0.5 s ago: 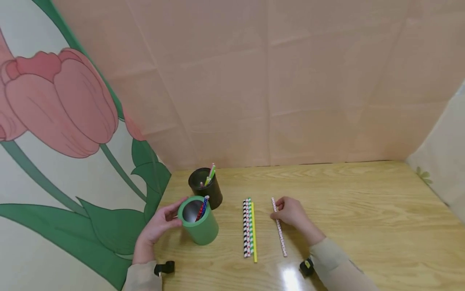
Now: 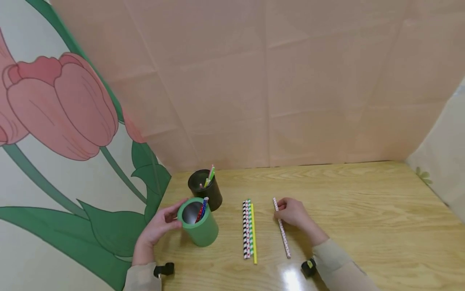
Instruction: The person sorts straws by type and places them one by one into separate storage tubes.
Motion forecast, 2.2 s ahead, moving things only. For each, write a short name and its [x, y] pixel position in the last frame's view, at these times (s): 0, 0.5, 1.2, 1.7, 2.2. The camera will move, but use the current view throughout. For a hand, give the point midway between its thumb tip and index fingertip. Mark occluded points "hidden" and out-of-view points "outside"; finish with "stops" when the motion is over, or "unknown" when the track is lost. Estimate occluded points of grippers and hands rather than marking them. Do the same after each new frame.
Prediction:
white straw with small pink pattern: [281, 227] [284, 227] [285, 225] [282, 224] [270, 212]
right hand: [285, 212] [286, 211] [288, 204] [286, 200] [280, 185]

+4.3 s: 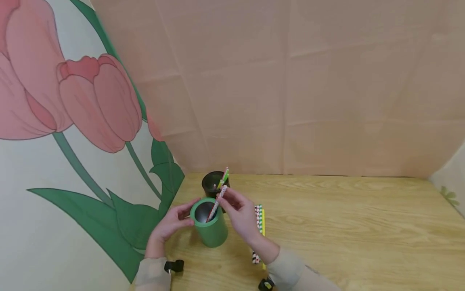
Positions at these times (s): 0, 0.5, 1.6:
right hand: [227, 194] [240, 186] [273, 231]

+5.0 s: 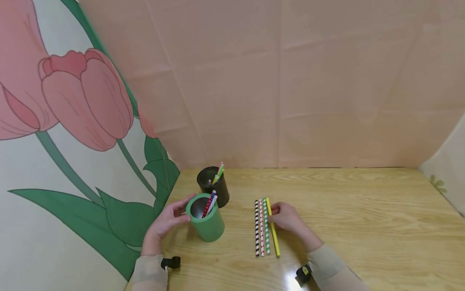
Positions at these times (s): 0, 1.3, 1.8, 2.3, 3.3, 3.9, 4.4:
yellow straw: [273, 227] [254, 192] [239, 188] [234, 187] [213, 204] [211, 204] [210, 208]
right hand: [278, 216] [267, 183] [256, 178] [251, 179] [226, 195] [222, 199] [229, 199]

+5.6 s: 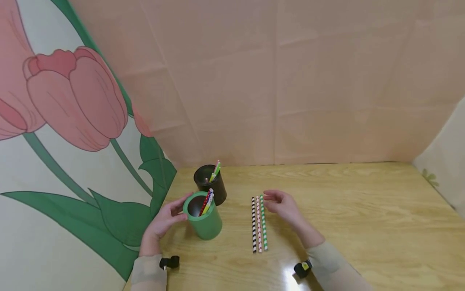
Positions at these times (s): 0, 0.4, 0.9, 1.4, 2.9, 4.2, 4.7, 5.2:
green and white striped straw: [264, 222] [264, 222] [264, 222] [263, 223] [270, 223] [271, 217] [271, 214] [271, 207]
right hand: [273, 198] [274, 205] [272, 210] [271, 211] [276, 211] [281, 201] [280, 200] [281, 193]

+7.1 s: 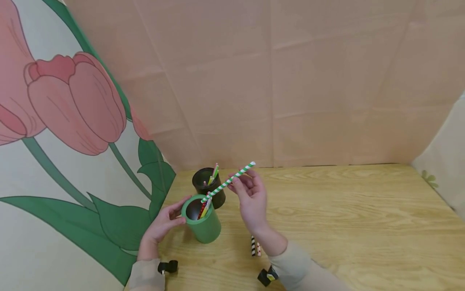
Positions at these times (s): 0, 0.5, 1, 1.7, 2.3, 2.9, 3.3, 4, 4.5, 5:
green and white striped straw: [228, 182] [218, 190] [207, 207] stops
right hand: [244, 175] [229, 185] [227, 186] [261, 186] [267, 206] [268, 209] stops

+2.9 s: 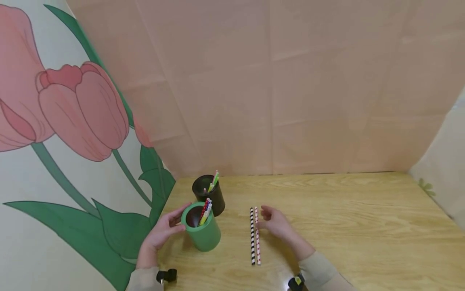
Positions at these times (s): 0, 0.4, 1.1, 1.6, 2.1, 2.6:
white straw with red hearts: [257, 236] [257, 236] [257, 236] [257, 236] [257, 236] [267, 222]

